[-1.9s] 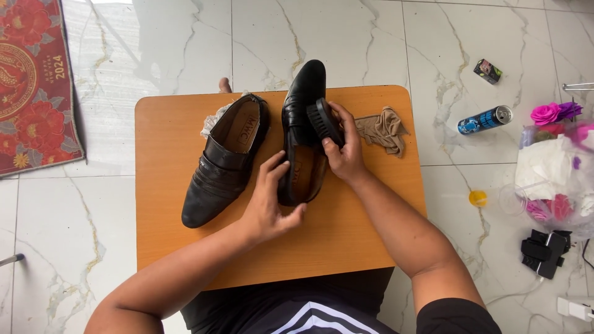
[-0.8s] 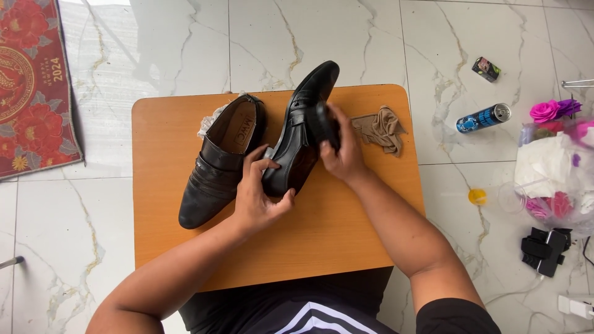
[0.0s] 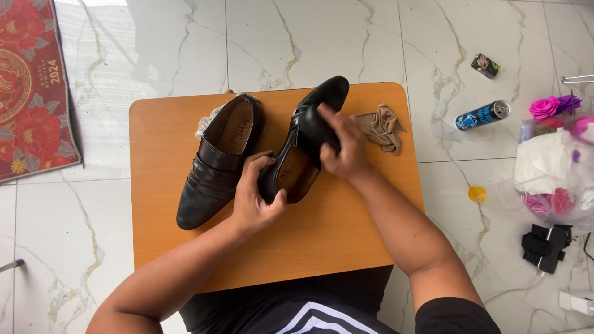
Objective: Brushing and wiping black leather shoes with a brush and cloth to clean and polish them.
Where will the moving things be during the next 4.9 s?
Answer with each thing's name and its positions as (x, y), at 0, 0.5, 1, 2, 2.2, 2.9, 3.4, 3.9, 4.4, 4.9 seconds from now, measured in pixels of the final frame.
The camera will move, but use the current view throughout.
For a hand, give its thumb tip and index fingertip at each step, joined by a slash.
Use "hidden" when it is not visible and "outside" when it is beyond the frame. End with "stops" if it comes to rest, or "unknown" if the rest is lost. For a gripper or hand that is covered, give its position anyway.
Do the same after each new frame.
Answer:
black leather shoe: (303, 137) (305, 137) (303, 136) (297, 149) stops
black shoe brush: (317, 131) (343, 103) (352, 93) (298, 160) (336, 103) (301, 153) (306, 140) (317, 125) (319, 118) (307, 136)
left hand: (285, 191)/(273, 161) (286, 193)/(276, 166) (284, 191)/(274, 164) (265, 179)/(263, 165) stops
right hand: (323, 147)/(321, 109) (341, 120)/(349, 84) (348, 112)/(362, 78) (309, 174)/(288, 144) (330, 123)/(334, 91) (309, 167)/(293, 135) (314, 152)/(303, 122) (318, 137)/(314, 107) (321, 132)/(319, 102) (313, 147)/(305, 116)

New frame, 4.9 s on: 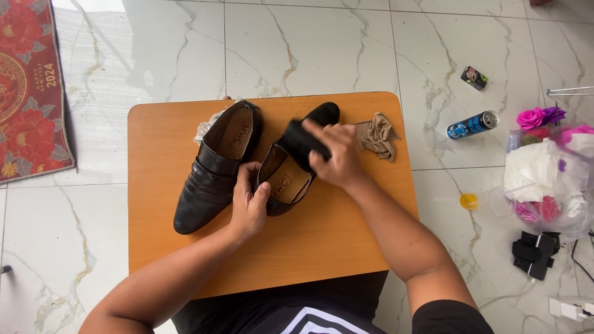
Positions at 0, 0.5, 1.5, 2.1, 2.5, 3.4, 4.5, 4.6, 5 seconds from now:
black shoe brush: (305, 142) (304, 153) (315, 125) (317, 125) (316, 124) (327, 123) stops
left hand: (264, 184)/(262, 170) (267, 185)/(264, 168) (201, 326)/(198, 304) (223, 310)/(225, 297) (263, 309)/(273, 301) outside (330, 324)/(333, 316) (340, 329)/(343, 320) outside/(378, 332)
right hand: (311, 153)/(303, 123) (308, 166)/(294, 137) (316, 136)/(320, 109) (318, 137)/(321, 109) (317, 136)/(321, 108) (324, 135)/(330, 106) (322, 135)/(328, 106) stops

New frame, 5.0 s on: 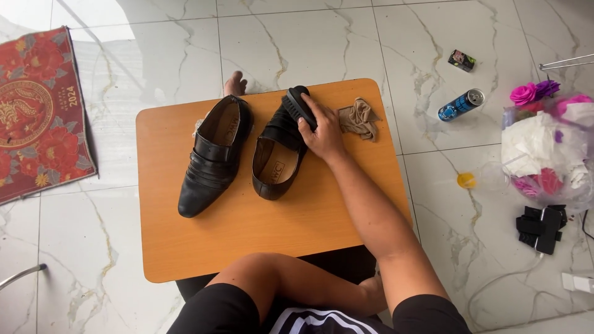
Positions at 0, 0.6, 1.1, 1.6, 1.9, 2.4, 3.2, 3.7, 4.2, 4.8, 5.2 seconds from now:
black leather shoe: (280, 144) (280, 144) (280, 144) (285, 141) (282, 138) (279, 134) (280, 133) (279, 139) (281, 136) (283, 137) (289, 133)
black shoe brush: (300, 109) (299, 111) (296, 112) (291, 125) (298, 110) (283, 119) (306, 95) (303, 98) (273, 148) (316, 147) (355, 154)
left hand: (374, 316)/(378, 307) (365, 301)/(370, 290) (373, 307)/(361, 299) (293, 184)/(277, 167) (285, 177)/(255, 151) (281, 178)/(259, 161) (278, 178)/(252, 160) (272, 169)/(246, 156) (270, 167)/(243, 151) (272, 168)/(244, 149) (278, 173)/(249, 154)
right hand: (300, 119)/(301, 94) (300, 120)/(301, 97) (297, 121)/(297, 96) (293, 134)/(287, 109) (301, 115)/(295, 95) (284, 131)/(276, 107) (311, 102)/(312, 83) (309, 115)/(307, 88) (280, 168)/(268, 142) (312, 163)/(313, 132) (348, 146)/(359, 124)

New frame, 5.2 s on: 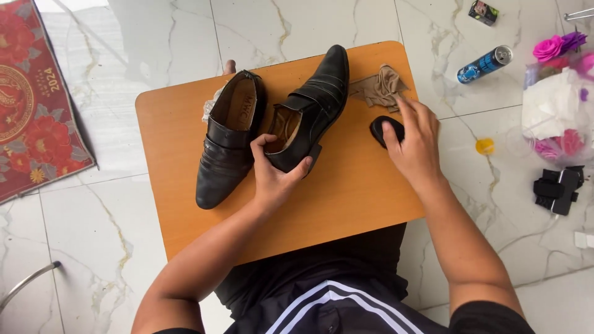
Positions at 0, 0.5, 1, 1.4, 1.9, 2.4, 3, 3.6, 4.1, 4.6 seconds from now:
black leather shoe: (310, 111) (309, 118) (303, 121) (303, 118) (303, 116) (289, 107) (293, 121) (292, 124) (296, 127) (314, 123)
tan cloth: (381, 88) (379, 70) (297, 106) (303, 92) (319, 64) (306, 83) (311, 99) (293, 113) (300, 111) (312, 119)
left hand: (307, 159)/(272, 140) (309, 173)/(288, 152) (305, 179)/(294, 158) (305, 179)/(289, 155) (303, 177)/(290, 157) (302, 159)/(276, 149) (297, 162)/(265, 148) (281, 152)/(264, 148) (277, 151)/(266, 145) (302, 169)/(287, 145)
right hand: (384, 124)/(395, 97) (392, 67)/(388, 68) (316, 125)/(290, 99) (313, 100)/(307, 84) (314, 78)/(313, 68) (319, 98)/(318, 90) (306, 119)/(289, 104) (301, 141)/(281, 126) (308, 152)/(293, 124) (307, 177)/(297, 140)

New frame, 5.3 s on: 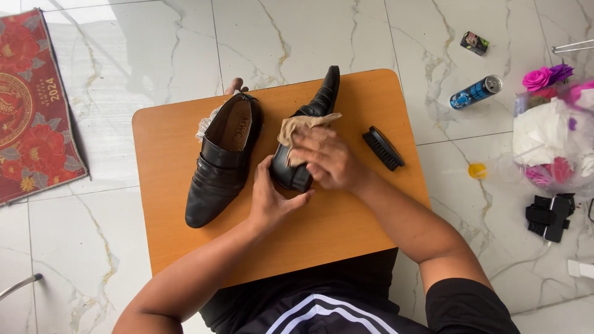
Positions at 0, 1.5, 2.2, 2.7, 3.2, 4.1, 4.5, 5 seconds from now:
black leather shoe: (304, 135) (309, 130) (293, 140) (298, 149) (289, 142) (289, 149) (294, 158) (330, 167)
tan cloth: (302, 131) (283, 168) (309, 95) (326, 103) (345, 104) (304, 119) (325, 100) (318, 120)
left hand: (310, 197)/(274, 157) (259, 164)/(294, 173) (244, 164)/(286, 167) (258, 171)/(298, 182) (242, 164)/(289, 178) (238, 162)/(287, 173) (246, 183)/(294, 203) (299, 222)/(287, 176)
right hand: (308, 168)/(290, 153) (297, 171)/(276, 161) (323, 120)/(318, 95) (340, 117)/(338, 91) (363, 108)/(348, 118) (320, 127)/(314, 117) (344, 106)/(341, 102) (337, 110)/(331, 105)

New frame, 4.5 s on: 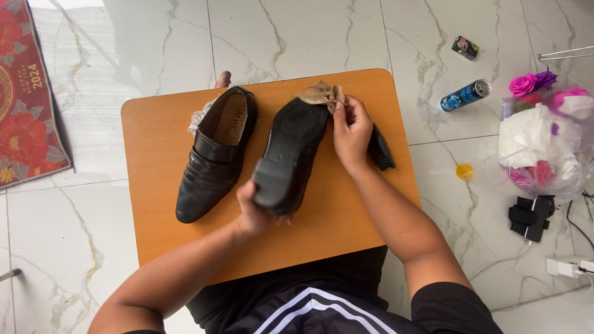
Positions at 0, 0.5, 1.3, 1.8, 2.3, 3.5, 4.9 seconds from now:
black leather shoe: (291, 153) (327, 163) (325, 155) (288, 127) (304, 134) stops
tan cloth: (322, 96) (314, 116) (315, 112) (342, 118) (356, 109) (372, 108) (385, 172)
left hand: (242, 178)/(290, 199) (295, 218)/(283, 172) (305, 214)/(275, 182) (294, 181)/(282, 164) (295, 186)/(290, 177) (325, 152)/(310, 117) (351, 172)/(347, 173)
right hand: (341, 103)/(338, 98) (334, 107)/(327, 101) (335, 112)/(332, 101) (353, 122)/(359, 105) (361, 115)/(374, 88) (367, 100)/(369, 95) (384, 184)/(372, 175)

